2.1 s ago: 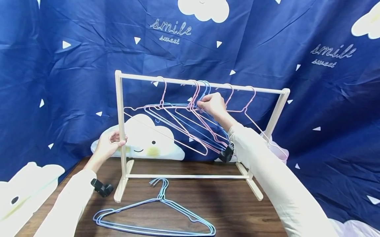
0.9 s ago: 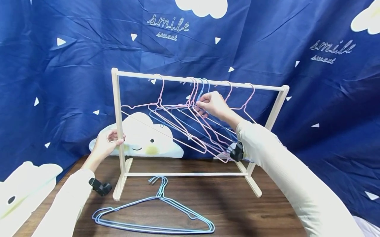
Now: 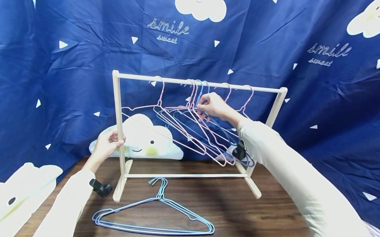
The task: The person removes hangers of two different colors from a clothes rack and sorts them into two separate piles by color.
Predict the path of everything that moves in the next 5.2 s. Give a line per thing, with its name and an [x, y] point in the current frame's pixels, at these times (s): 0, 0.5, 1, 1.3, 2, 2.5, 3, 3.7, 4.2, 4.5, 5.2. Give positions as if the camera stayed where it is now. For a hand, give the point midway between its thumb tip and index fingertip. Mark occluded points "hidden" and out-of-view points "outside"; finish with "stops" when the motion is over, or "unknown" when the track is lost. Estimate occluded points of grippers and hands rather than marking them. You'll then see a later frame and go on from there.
blue wire hanger: [198, 118] [200, 112] [203, 115] [204, 118] [208, 127] [206, 124] [198, 119] [202, 123] [204, 122] [205, 116] [200, 123]
right hand: [202, 108] [206, 100] [209, 103] [209, 105] [213, 115] [210, 111] [205, 106] [210, 111] [214, 108] [214, 104] [208, 114]

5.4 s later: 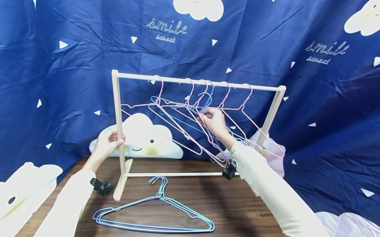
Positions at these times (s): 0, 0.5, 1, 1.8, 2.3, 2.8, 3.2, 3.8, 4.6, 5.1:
blue wire hanger: [197, 123] [195, 119] [202, 128] [210, 140] [205, 135] [201, 129] [203, 139] [208, 153] [197, 171] [179, 182]
right hand: [204, 115] [202, 109] [208, 115] [220, 128] [213, 120] [211, 114] [212, 125] [216, 142] [207, 159] [189, 166]

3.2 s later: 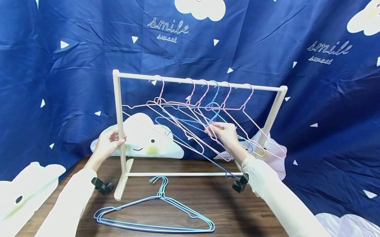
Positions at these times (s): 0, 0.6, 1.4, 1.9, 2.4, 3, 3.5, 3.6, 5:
blue wire hanger: [204, 139] [208, 153] [197, 171] [179, 182] [166, 192] [162, 203] [161, 206] [161, 206] [161, 213]
right hand: [213, 125] [217, 143] [208, 159] [189, 166] [175, 176] [171, 185] [171, 188] [171, 188] [175, 159]

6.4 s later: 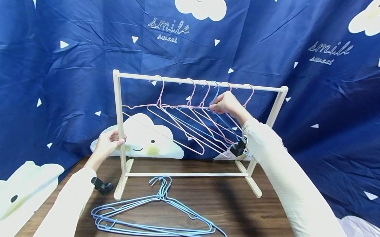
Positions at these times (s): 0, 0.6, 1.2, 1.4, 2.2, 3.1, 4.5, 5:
blue wire hanger: [213, 120] [214, 116] [224, 119] [225, 126] [220, 154] [195, 180] [162, 211] [162, 212]
right hand: [214, 107] [216, 100] [229, 104] [230, 111] [225, 141] [201, 163] [171, 195] [171, 197]

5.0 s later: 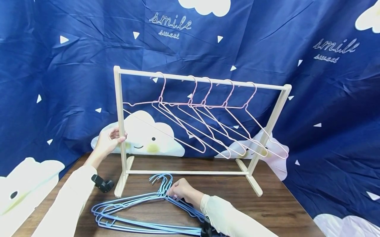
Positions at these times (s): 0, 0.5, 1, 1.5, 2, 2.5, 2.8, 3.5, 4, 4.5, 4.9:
pink wire hanger: [162, 117] [162, 117] [162, 117] [162, 117] [162, 117] [162, 117] [162, 117] [161, 114] [173, 116] [192, 148] [201, 166]
right hand: [172, 195] [172, 194] [170, 194] [167, 174] [174, 110] [170, 98] [165, 99] [162, 96] [176, 98] [192, 133] [200, 154]

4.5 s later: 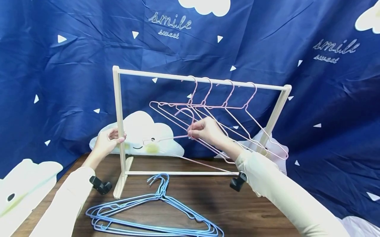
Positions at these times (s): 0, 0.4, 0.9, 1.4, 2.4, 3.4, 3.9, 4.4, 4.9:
pink wire hanger: [192, 148] [201, 167] [216, 177] [232, 184] [242, 205] [236, 210] stops
right hand: [192, 133] [200, 155] [215, 167] [231, 169] [246, 189] [241, 195] [241, 192] [243, 158] [229, 113]

